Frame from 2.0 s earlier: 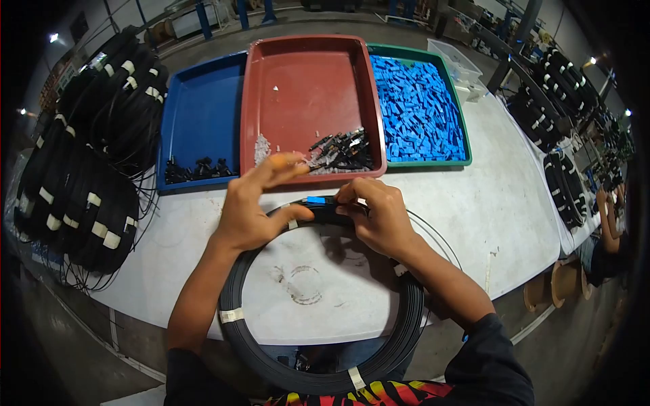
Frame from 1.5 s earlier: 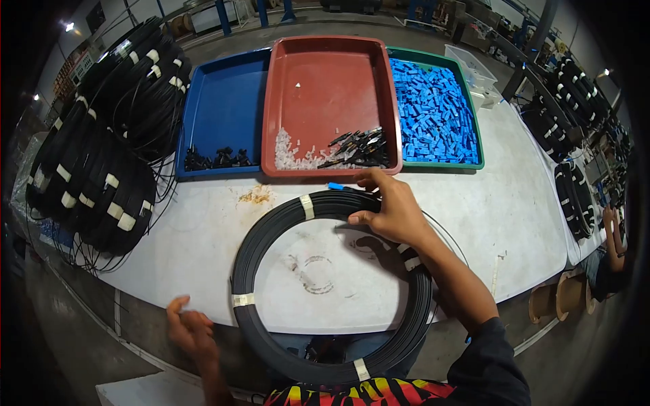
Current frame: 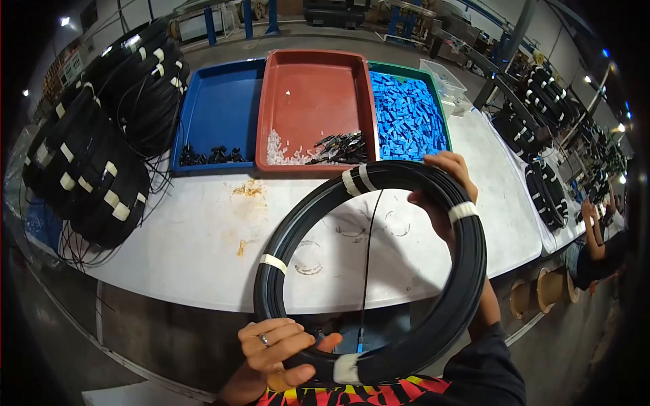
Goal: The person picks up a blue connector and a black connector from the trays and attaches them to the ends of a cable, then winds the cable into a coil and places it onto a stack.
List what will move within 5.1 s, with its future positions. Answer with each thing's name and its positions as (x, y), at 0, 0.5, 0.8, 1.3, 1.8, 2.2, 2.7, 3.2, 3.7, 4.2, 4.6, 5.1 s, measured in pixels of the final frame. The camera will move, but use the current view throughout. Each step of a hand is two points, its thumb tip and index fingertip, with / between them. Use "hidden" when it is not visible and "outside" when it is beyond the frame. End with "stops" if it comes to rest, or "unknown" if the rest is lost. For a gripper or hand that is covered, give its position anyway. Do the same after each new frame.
black cable coil with white tape and blue connectors: (370, 272) (353, 271) (356, 271) (361, 271) (360, 266) (360, 272) (367, 283) (366, 277) (368, 277) (368, 276) (385, 266) (490, 168)
left hand: (337, 338)/(317, 360) (354, 350)/(381, 362) (353, 334)/(398, 362) (374, 369)/(410, 368) (364, 371)/(398, 375) (332, 341)/(360, 353) (342, 300)/(348, 239) (357, 229)/(361, 186) (291, 210)/(299, 189) (275, 223)/(283, 213) (287, 244)/(290, 231) (328, 275)/(293, 241)
right hand: (402, 199)/(426, 153) (464, 216)/(453, 198) (399, 185)/(394, 176) (320, 208)/(310, 209) (280, 196)/(301, 228) (357, 171)/(356, 169) (417, 193)/(417, 192) (409, 189)/(398, 191) (450, 238)/(449, 225) (435, 217)/(429, 203) (452, 276)/(446, 259) (425, 295)/(454, 268)

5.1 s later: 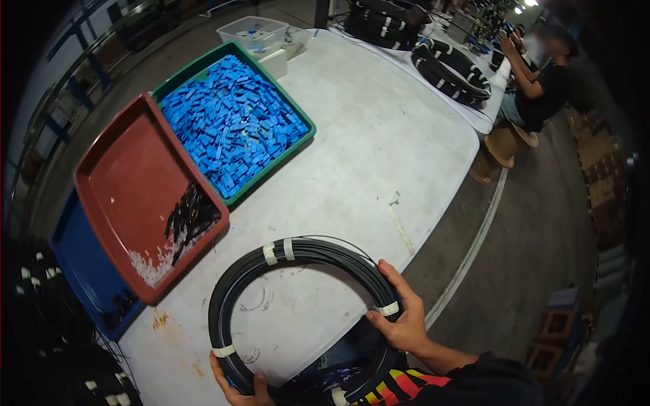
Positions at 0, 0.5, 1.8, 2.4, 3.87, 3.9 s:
black cable coil with white tape and blue connectors: (305, 323) (373, 303) (353, 78) (352, 73) stops
left hand: (263, 369)/(218, 355) (285, 355)/(240, 306) (312, 76)/(297, 58) (316, 74)/(296, 65) unknown
right hand: (366, 316)/(382, 265) (462, 295)/(472, 244) (393, 75)/(400, 63) (391, 71)/(403, 62) unknown

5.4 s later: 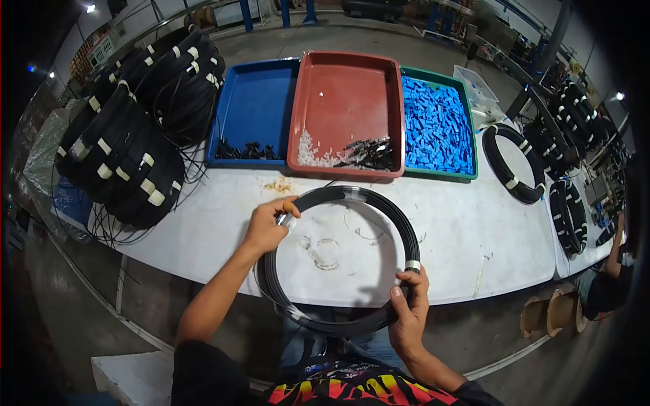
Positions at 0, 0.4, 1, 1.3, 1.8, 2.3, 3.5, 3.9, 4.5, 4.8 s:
thin black cable coil with clear tape: (341, 260) (325, 260) (316, 260) (318, 264) (317, 260) (322, 258) (327, 264) (332, 265) (324, 243) (328, 245)
left hand: (282, 229)/(294, 215) (290, 217)/(300, 203) (238, 261)/(230, 250) (240, 251)/(236, 247) (245, 252)/(242, 242) (226, 263)/(221, 253) (274, 243)/(277, 210) (309, 215)/(332, 191) (311, 200)/(315, 185) (249, 151)/(252, 143)
right hand: (393, 289)/(397, 275) (380, 314)/(389, 294) (307, 191)/(306, 178) (278, 189)/(284, 183) (304, 139)/(302, 150) (330, 127)/(321, 137) (302, 153)/(298, 155) (329, 164)/(333, 166) (353, 190)/(356, 190) (352, 193)/(355, 192)

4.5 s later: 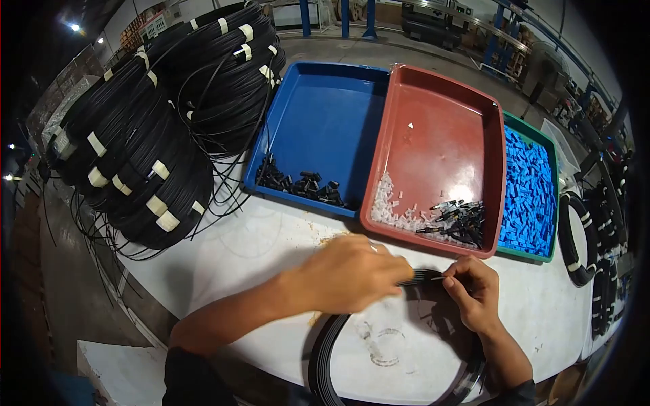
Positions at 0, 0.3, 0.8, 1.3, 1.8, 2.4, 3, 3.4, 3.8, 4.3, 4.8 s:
thin black cable coil with clear tape: (396, 347) (397, 344) (396, 341) (397, 343) (399, 344) (416, 355) (405, 353) (395, 341) (391, 340) (395, 339) (413, 356)
small black connector boot: hidden hidden hidden hidden (329, 172) (434, 264) (440, 275) hidden hidden hidden hidden
small black connector clip: hidden hidden hidden hidden hidden hidden hidden hidden hidden (324, 186) (364, 159)
left hand: (393, 289)/(403, 269) (308, 190)/(315, 179) (310, 176)/(321, 167) (316, 184)/(323, 176) (324, 178)/(324, 168) (431, 273)/(434, 257) (430, 282)/(433, 271) (299, 161)/(308, 158) (322, 191)/(319, 180) (324, 192)/(323, 183) (373, 167)/(378, 157)
right hand: (445, 279)/(447, 278) (442, 282)/(445, 280) (442, 283)/(444, 280) (442, 283)/(444, 280) (442, 282)/(444, 279) (464, 275)/(466, 274) (454, 280)/(457, 279) (447, 283)/(447, 278) (446, 283)/(446, 278) (445, 287)/(444, 281) (453, 281)/(454, 277)

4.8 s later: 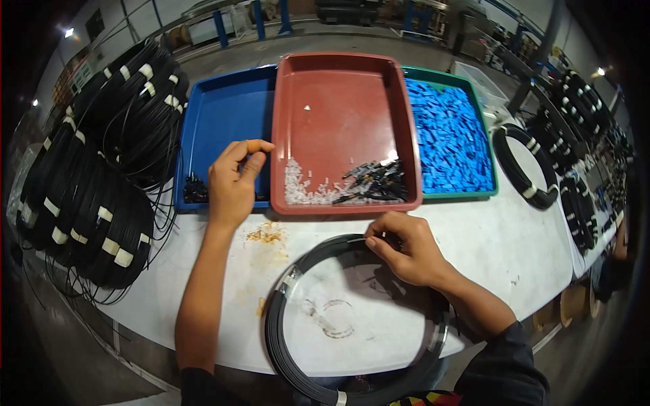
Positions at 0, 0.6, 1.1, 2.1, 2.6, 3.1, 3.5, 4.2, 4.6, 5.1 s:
thin black cable coil with clear tape: (356, 321) (368, 323) (368, 323) (368, 323) (369, 323) (369, 322) (371, 320) (367, 310) (370, 291) (369, 282)
small black connector clip: (254, 152) (359, 219) (366, 231) (378, 243) (375, 243) (374, 242) (374, 246) hidden hidden hidden
left hand: (263, 157)/(267, 147) (360, 226)/(355, 213) (361, 239)/(359, 227) (367, 247)/(369, 238) (364, 246)/(368, 239) (364, 247)/(369, 242) (346, 224)/(346, 203) (326, 193)/(322, 180) (352, 171)/(354, 159) (351, 157)/(356, 140)
right hand: (372, 239)/(374, 235) (401, 223)/(402, 224) (392, 235)/(394, 232) (389, 243)/(389, 240) (383, 246)/(384, 232) (385, 253)/(381, 238) (384, 255)/(381, 244) stops

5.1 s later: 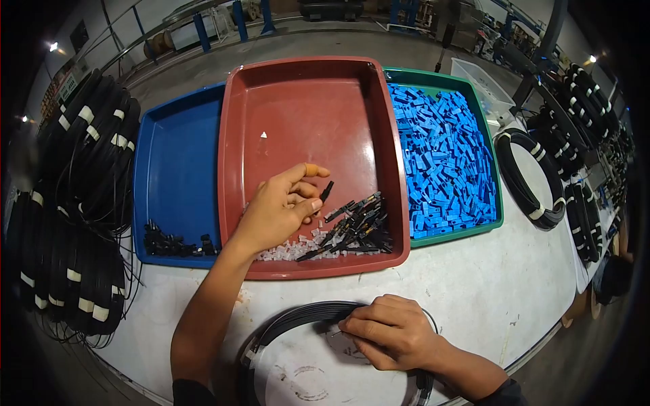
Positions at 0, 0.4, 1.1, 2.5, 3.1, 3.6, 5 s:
thin black cable coil with clear tape: (335, 369) (336, 385) (332, 401) stops
long black connector body: (325, 192) (327, 217) (320, 308) (331, 328) (333, 328) (331, 327) (341, 328)
left hand: (317, 203)/(324, 178) (320, 235)/(328, 230) (320, 318)/(327, 294) (330, 336)/(328, 322) (331, 336)/(329, 329) (320, 332)/(316, 325) (330, 340)/(326, 339)
right hand: (355, 338)/(344, 325) (356, 334)/(345, 322) (359, 322)/(351, 318) (352, 329)/(352, 324) (349, 333)/(353, 326) (356, 331)/(349, 321) (363, 328)/(354, 324)

